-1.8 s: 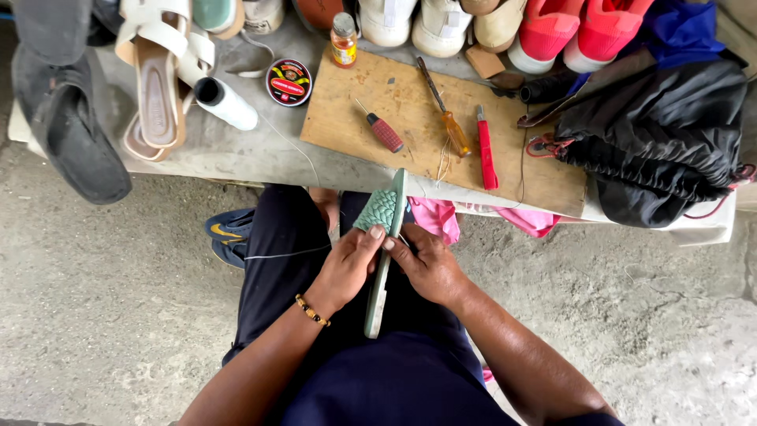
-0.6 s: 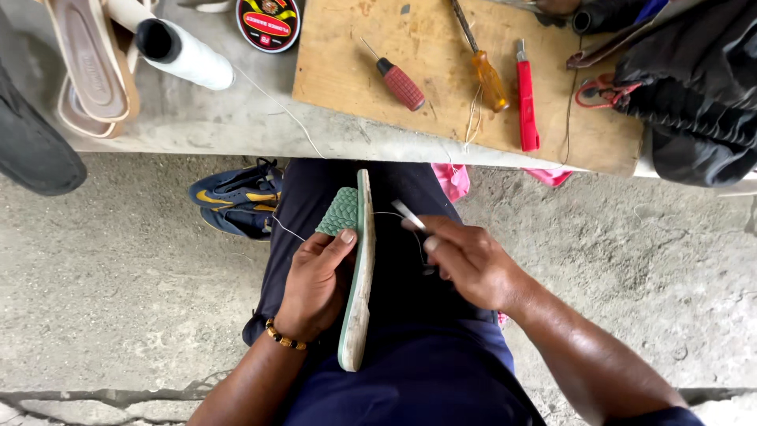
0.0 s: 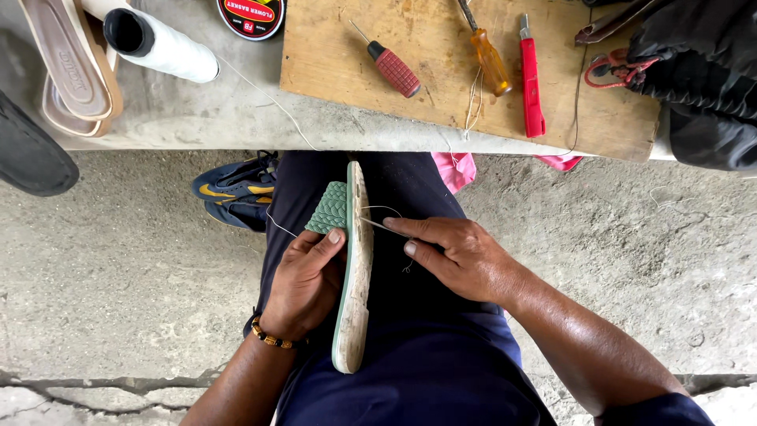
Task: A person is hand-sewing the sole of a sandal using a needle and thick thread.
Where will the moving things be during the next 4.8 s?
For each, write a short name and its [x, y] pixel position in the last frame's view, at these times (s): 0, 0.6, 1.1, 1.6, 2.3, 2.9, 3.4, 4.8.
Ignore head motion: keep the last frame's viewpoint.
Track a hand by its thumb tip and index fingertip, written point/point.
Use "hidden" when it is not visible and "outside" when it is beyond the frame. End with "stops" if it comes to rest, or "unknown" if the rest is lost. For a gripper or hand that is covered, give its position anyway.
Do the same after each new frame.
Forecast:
stitching awl needle: [389, 228] [393, 226] [386, 220] [398, 218] [390, 216] [383, 214] [409, 214] [395, 223]
thick white thread: [282, 227] [283, 226] [281, 224] [320, 234] [344, 233] [342, 239] [383, 222] [378, 222]
left hand: [339, 234]/[336, 243] [354, 240]/[349, 243] [361, 230]/[359, 232] [327, 243]/[310, 218] [339, 238]/[348, 226] [333, 241]/[342, 232] [352, 261]/[334, 232] [361, 280]/[343, 253]
right hand: [408, 241]/[387, 219] [429, 235]/[395, 220] [411, 229]/[376, 216] [412, 226]/[392, 211] [381, 219]/[381, 218] [361, 224]/[411, 221] [418, 216]/[424, 248] [413, 229]/[399, 218]

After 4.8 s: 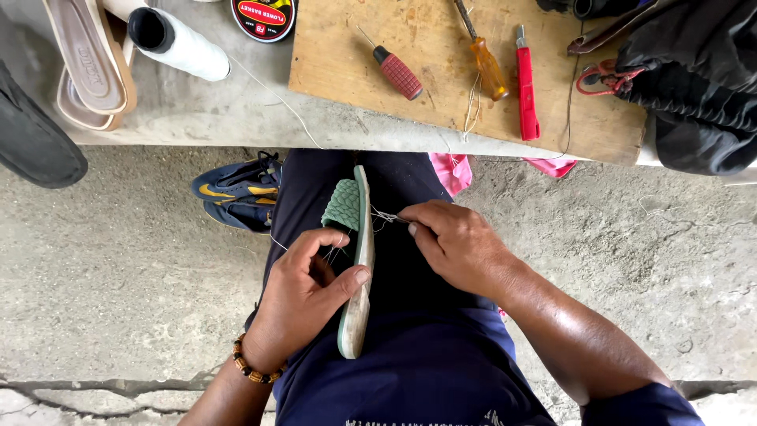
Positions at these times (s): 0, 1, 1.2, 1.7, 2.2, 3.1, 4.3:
stitching awl needle: [397, 219] hidden hidden [430, 204] [381, 231] [395, 225] [391, 220]
thick white thread: [381, 217] [334, 240] [325, 247] [344, 236] [384, 196] [284, 238] [274, 235]
left hand: [364, 272]/[347, 246] [357, 272]/[344, 247] [316, 266]/[279, 299] [372, 263]/[358, 232] [347, 264]/[341, 231] [371, 225]/[371, 215] [338, 255]/[351, 254]
right hand: [414, 224]/[401, 214] [347, 238]/[382, 231] [343, 237]/[386, 238] [418, 211]/[410, 188] [405, 242]/[383, 221] [431, 234]/[397, 219] [402, 227]/[390, 221]

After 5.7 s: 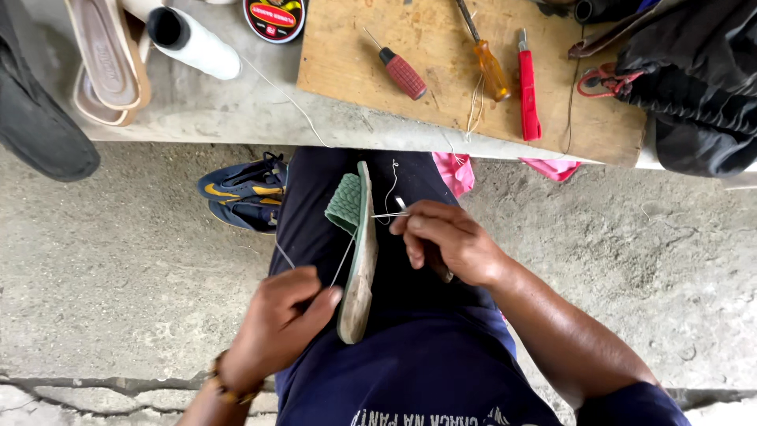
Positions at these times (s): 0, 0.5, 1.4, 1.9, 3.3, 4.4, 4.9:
stitching awl needle: [405, 208] [392, 210] [410, 219] [381, 205] [451, 188] [390, 231] [382, 225]
thick white thread: [345, 257] [313, 213] [346, 235] [341, 236] [335, 226] [352, 223] [351, 217]
left hand: [337, 289]/[294, 315] [294, 244]/[282, 211] [341, 252]/[333, 262] [340, 256]/[350, 231] [360, 264]/[352, 234] [368, 261]/[363, 223] [370, 262]/[364, 222]
right hand: [411, 219]/[394, 233] [408, 216]/[399, 210] [428, 232]/[411, 232] [385, 217]/[375, 186] [432, 195]/[426, 175] [424, 244]/[397, 227] [406, 239]/[381, 221]

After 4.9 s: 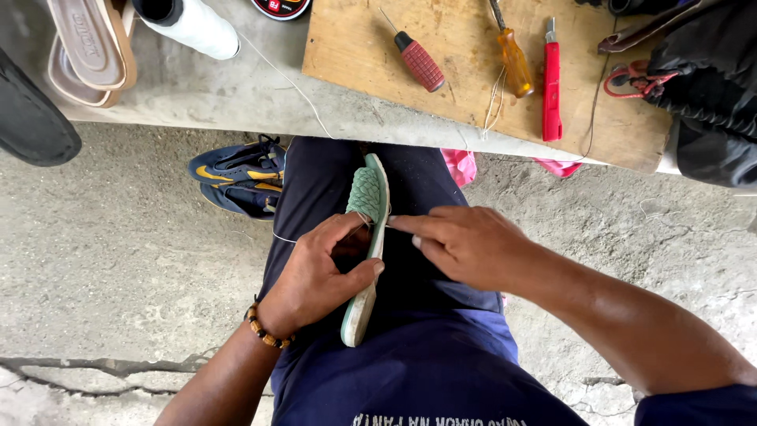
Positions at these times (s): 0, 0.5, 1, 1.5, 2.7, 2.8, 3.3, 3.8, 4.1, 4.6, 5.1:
mint green woven-strap sandal: [371, 244] [370, 247] [369, 246] [365, 249] [367, 249] [367, 250] [374, 253] [365, 251] [365, 252] [357, 251] [359, 249]
stitching awl needle: [392, 226] [399, 226] [385, 224] [420, 242] [407, 221] [406, 225] [426, 216] [388, 224] [399, 208] [401, 240] [391, 229]
thick white thread: [361, 219] [330, 234] [292, 222] [397, 235] [390, 220] [391, 218] [355, 253] [349, 252] [352, 252] [404, 208] [404, 208]
left hand: [378, 264]/[372, 222] [296, 247]/[293, 241] [361, 237]/[369, 222] [373, 258]/[351, 226] [353, 244]/[355, 221] [351, 244]/[360, 220] [355, 276]/[328, 297] [340, 273]/[326, 285] [343, 280]/[338, 286] [353, 267]/[347, 229] [356, 269]/[348, 222]
right hand: [416, 242]/[390, 221] [413, 233]/[392, 218] [386, 228]/[394, 225] [428, 254]/[434, 274] [429, 220]/[415, 217] [429, 224]/[419, 223] [417, 237]/[401, 201] [363, 246]/[409, 248] [383, 243]/[401, 233] [418, 252]/[393, 221] [419, 248]/[395, 222]

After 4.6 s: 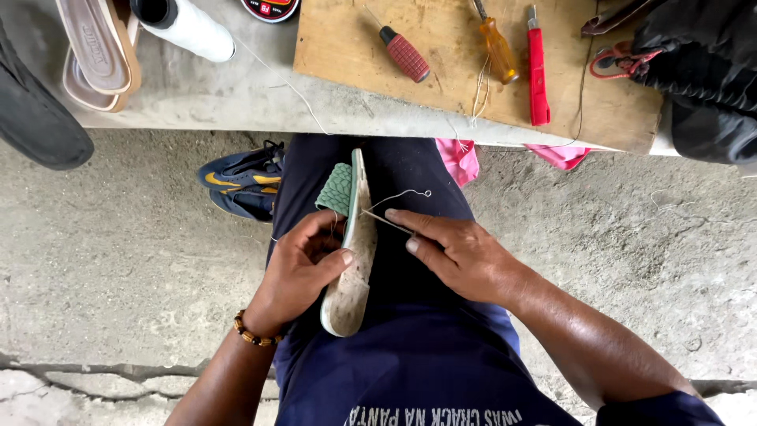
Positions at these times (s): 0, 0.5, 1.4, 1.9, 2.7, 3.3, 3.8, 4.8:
stitching awl needle: [394, 225] [384, 215] [376, 210] [398, 208] [449, 213] [491, 217] [396, 205] [395, 209]
thick white thread: [396, 196] [396, 196] [345, 222] [336, 228] [280, 220] [383, 202] [375, 207] [333, 228]
left hand: [350, 255]/[343, 220] [352, 256]/[344, 213] [361, 260]/[354, 207] [315, 245]/[309, 239] [353, 230]/[360, 213] [356, 238]/[341, 221] [360, 238]/[338, 241] [316, 250]/[288, 281]
right hand: [410, 236]/[385, 207] [412, 233]/[388, 210] [408, 221]/[375, 210] [423, 214]/[401, 202] [379, 213]/[407, 212] [416, 206]/[411, 205] [403, 212]/[394, 228] [412, 213]/[400, 207]

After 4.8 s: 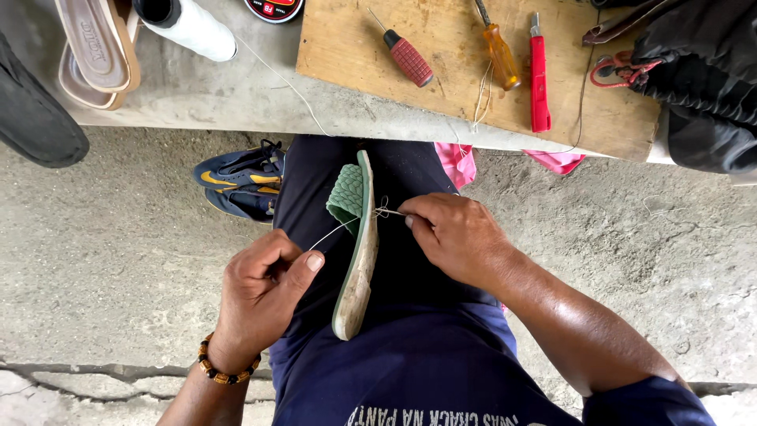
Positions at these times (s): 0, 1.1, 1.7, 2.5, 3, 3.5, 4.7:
stitching awl needle: [395, 213] [374, 204] [369, 204] [448, 191] [390, 214] [388, 213] [391, 199]
thick white thread: [334, 232] [336, 237] [331, 242] [393, 195] [393, 195] [393, 195] [337, 213]
left hand: [316, 254]/[288, 285] [324, 259]/[323, 260] [327, 252]/[306, 280] [335, 248]/[321, 232] [353, 248]/[348, 216] [359, 244]/[352, 211] [341, 232]/[324, 194]
right hand: [412, 217]/[400, 211] [361, 223]/[375, 238] [339, 235]/[389, 228] [436, 205]/[422, 183] [409, 227]/[386, 203] [412, 225]/[389, 205] [408, 206]/[388, 193]

